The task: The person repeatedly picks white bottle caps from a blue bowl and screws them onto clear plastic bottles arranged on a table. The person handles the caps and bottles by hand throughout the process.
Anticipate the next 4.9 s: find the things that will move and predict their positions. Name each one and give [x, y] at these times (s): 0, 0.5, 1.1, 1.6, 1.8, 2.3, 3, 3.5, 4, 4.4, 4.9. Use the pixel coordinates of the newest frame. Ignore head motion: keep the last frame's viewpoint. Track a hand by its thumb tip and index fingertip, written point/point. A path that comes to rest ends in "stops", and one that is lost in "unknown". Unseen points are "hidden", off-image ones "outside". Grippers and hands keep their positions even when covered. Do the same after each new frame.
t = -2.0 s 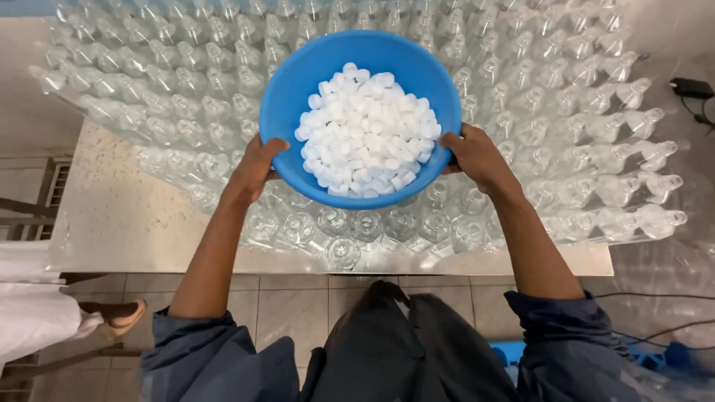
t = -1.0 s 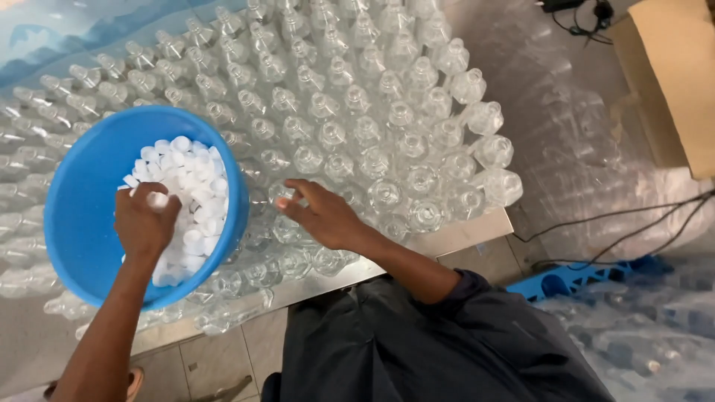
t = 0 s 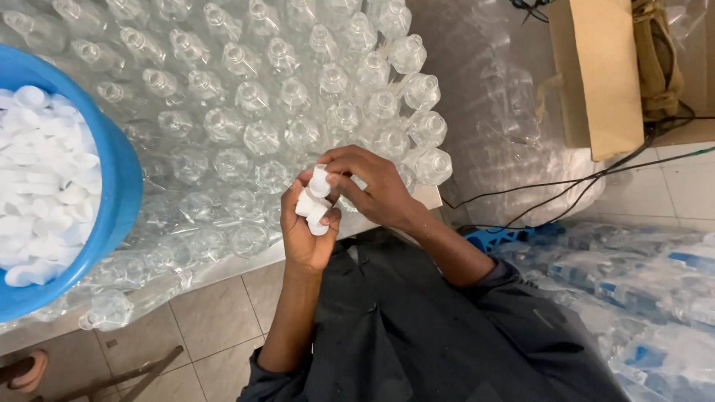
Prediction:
handful of white caps: [315, 203] [376, 216] [337, 203] [356, 102] [355, 104] [467, 256] [464, 271] [447, 246] [469, 254] [506, 275] [505, 294]
white bottle cap: [321, 179] [571, 111] outside outside outside outside outside stops
left hand: [294, 183]/[309, 175] [369, 193]/[386, 191] [332, 179]/[351, 182] [362, 76]/[374, 87] [356, 77]/[366, 88] [490, 242]/[501, 252] [484, 257]/[507, 261] [467, 228]/[486, 234] [494, 238]/[511, 245] [530, 257]/[544, 269] [532, 284]/[543, 281]
right hand: [326, 179]/[322, 172] [598, 111]/[569, 104] outside outside outside outside outside outside outside outside [536, 316]/[540, 294]

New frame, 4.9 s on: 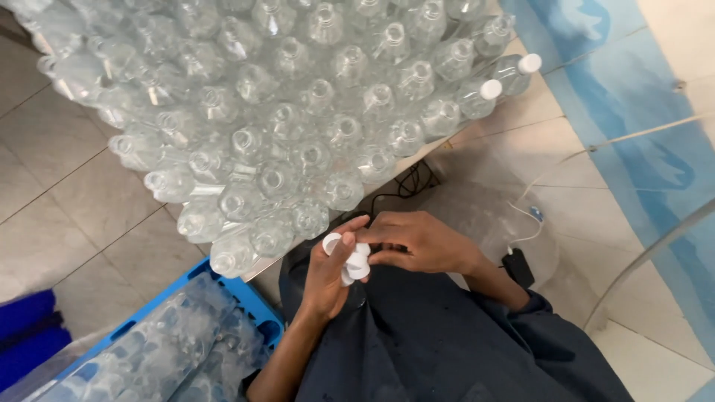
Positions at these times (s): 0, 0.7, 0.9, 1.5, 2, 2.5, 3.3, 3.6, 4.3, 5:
handful of white caps: [351, 258] [351, 267] [362, 272] [374, 263] [375, 266] [375, 284] [354, 253] [351, 233] [342, 224] [333, 230]
white bottle cap: hidden hidden hidden hidden [384, 251] [415, 130] [428, 122] [415, 129] stops
white bottle cap: hidden hidden hidden hidden hidden hidden hidden hidden [368, 225] [391, 161]
left hand: [351, 234]/[364, 219] [363, 254]/[375, 238] [371, 259]/[391, 251] [362, 232]/[400, 236] [377, 244]/[388, 221] [386, 256]/[403, 241] [350, 216]/[367, 213] [345, 200]/[363, 195] [357, 213]/[360, 210] [351, 218]/[353, 215]
right hand: [368, 254]/[351, 239] [451, 117]/[458, 100] [465, 91]/[458, 98] [453, 101]/[449, 100] [385, 267]/[377, 243] [407, 139]/[415, 119] [425, 107]/[420, 111] [378, 229]/[381, 180] [376, 218]/[365, 210] [385, 152]/[382, 148]

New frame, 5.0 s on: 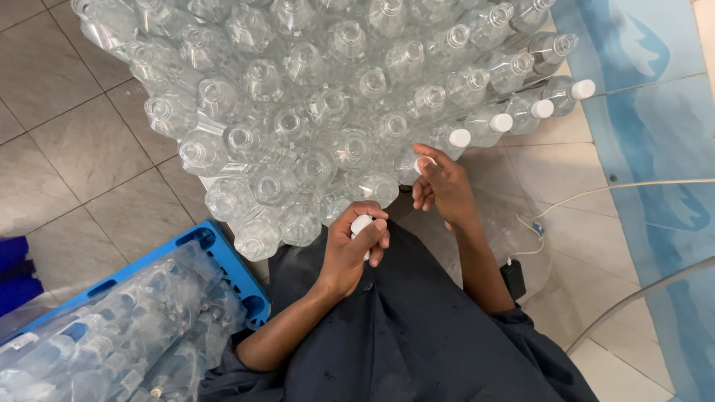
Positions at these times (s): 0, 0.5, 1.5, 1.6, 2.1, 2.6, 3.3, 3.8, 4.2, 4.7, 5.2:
handful of white caps: [362, 229] [396, 234] [375, 240] [371, 239] [369, 225] [403, 209] [420, 204] [422, 188] [423, 196] [426, 209] [414, 196]
white bottle cap: hidden [393, 220] [443, 96] stops
white bottle cap: hidden hidden hidden hidden hidden [407, 196] [523, 65] [520, 70] [540, 63] stops
white bottle cap: hidden hidden hidden hidden hidden hidden hidden hidden hidden [593, 47] [576, 43]
left hand: [383, 220]/[384, 217] [370, 197]/[414, 233] [359, 197]/[397, 244] [362, 198]/[394, 245] [375, 204]/[397, 187] [393, 174]/[431, 186] [400, 163]/[444, 168] [421, 182]/[426, 152] [424, 187]/[428, 150] [438, 194]/[444, 168] [416, 187]/[422, 158]
right hand: [422, 156]/[415, 150] [418, 164]/[412, 156] [449, 95]/[439, 89] [447, 95]/[435, 90] [438, 91]/[438, 90] [411, 206]/[405, 174] [521, 58]/[511, 60] [519, 64]/[509, 61] [464, 166]/[466, 126] [564, 64]/[595, 31] [578, 31]/[562, 38]

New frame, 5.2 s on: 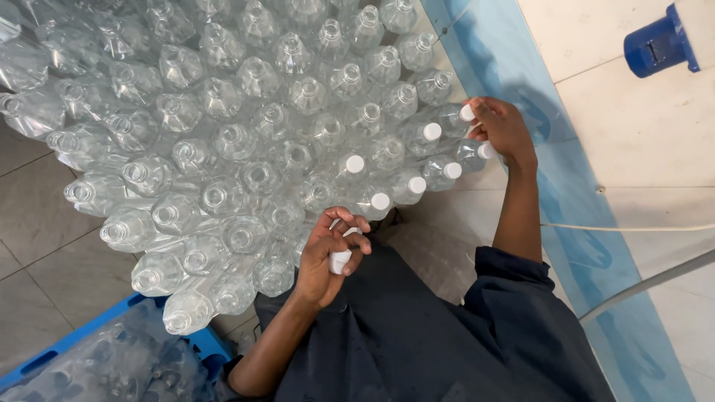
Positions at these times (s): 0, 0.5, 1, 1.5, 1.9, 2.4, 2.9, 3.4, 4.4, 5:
white bottle cap: hidden hidden [353, 240] [398, 145] [396, 148] [403, 159] [395, 148] stops
white bottle cap: hidden hidden hidden hidden hidden hidden [321, 234] [350, 167] [381, 111] [371, 112]
left hand: [343, 248]/[346, 220] [344, 229]/[352, 210] [350, 233]/[352, 202] [326, 221]/[342, 203] [329, 224]/[346, 205] [332, 207]/[345, 201] [301, 216]/[312, 196] [313, 242]/[309, 188] [293, 205]/[294, 178] outside
right hand: [475, 98]/[467, 102] [463, 107]/[458, 105] [361, 255]/[348, 227] [387, 157]/[398, 138] [392, 140]/[386, 140] [405, 152]/[404, 162] [334, 237]/[323, 220] [349, 185]/[343, 150] [377, 104]/[374, 103] [376, 116]/[388, 89]

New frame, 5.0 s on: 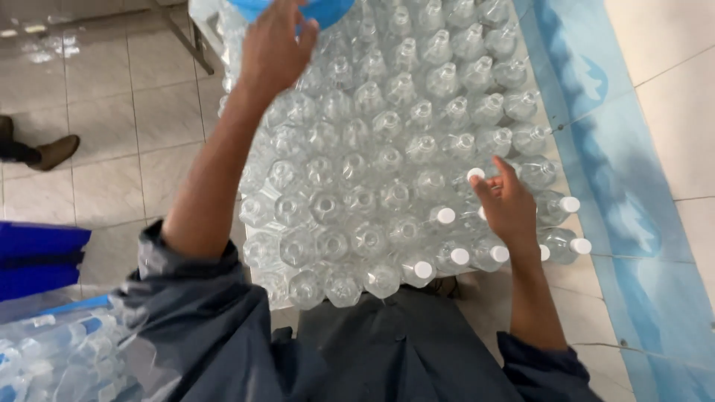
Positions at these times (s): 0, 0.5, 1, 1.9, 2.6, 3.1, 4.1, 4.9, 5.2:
handful of white caps: hidden outside outside [395, 249] [378, 272] [382, 255] [372, 284] [368, 274] [380, 265]
white bottle cap: hidden hidden hidden [424, 247] [551, 166] stops
white bottle cap: hidden hidden hidden hidden hidden hidden [503, 179] [523, 168] [520, 171]
left hand: [310, 28]/[308, 1] outside outside [386, 233]/[384, 227] [369, 259]/[369, 252] [376, 243]/[380, 235] [383, 260]/[389, 261] [375, 247]/[380, 248] [386, 244]/[392, 234]
right hand: [477, 178]/[492, 160] [554, 280]/[545, 270] [532, 231]/[526, 225] [419, 253]/[416, 236] [551, 171]/[544, 155] [542, 163]/[540, 166] [494, 193]/[508, 182] [523, 161]/[516, 161] [522, 165]/[515, 165]

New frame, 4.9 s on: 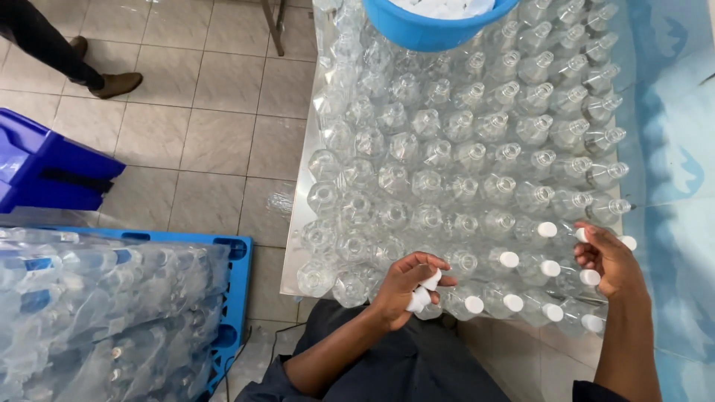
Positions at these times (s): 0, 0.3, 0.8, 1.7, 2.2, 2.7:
handful of white caps: [423, 290] [438, 286] [433, 287] [421, 285] stops
left hand: [438, 267]/[442, 270] [451, 268]/[456, 260] [448, 269]/[442, 268] [436, 266]/[430, 264] stops

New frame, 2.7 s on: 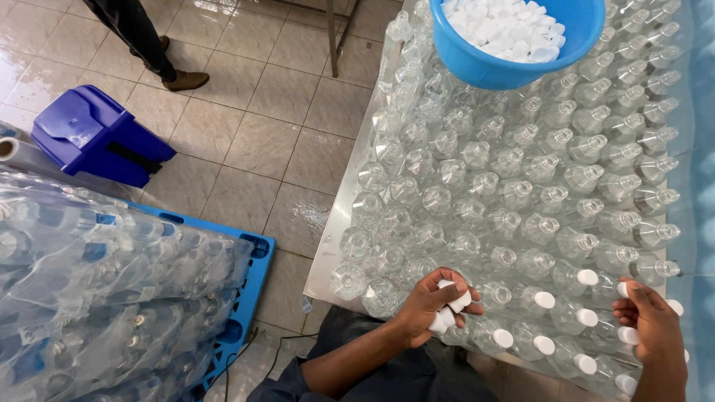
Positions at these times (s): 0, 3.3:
handful of white caps: [449, 306] [227, 176]
left hand: [465, 287]/[460, 285] [237, 153]/[243, 159]

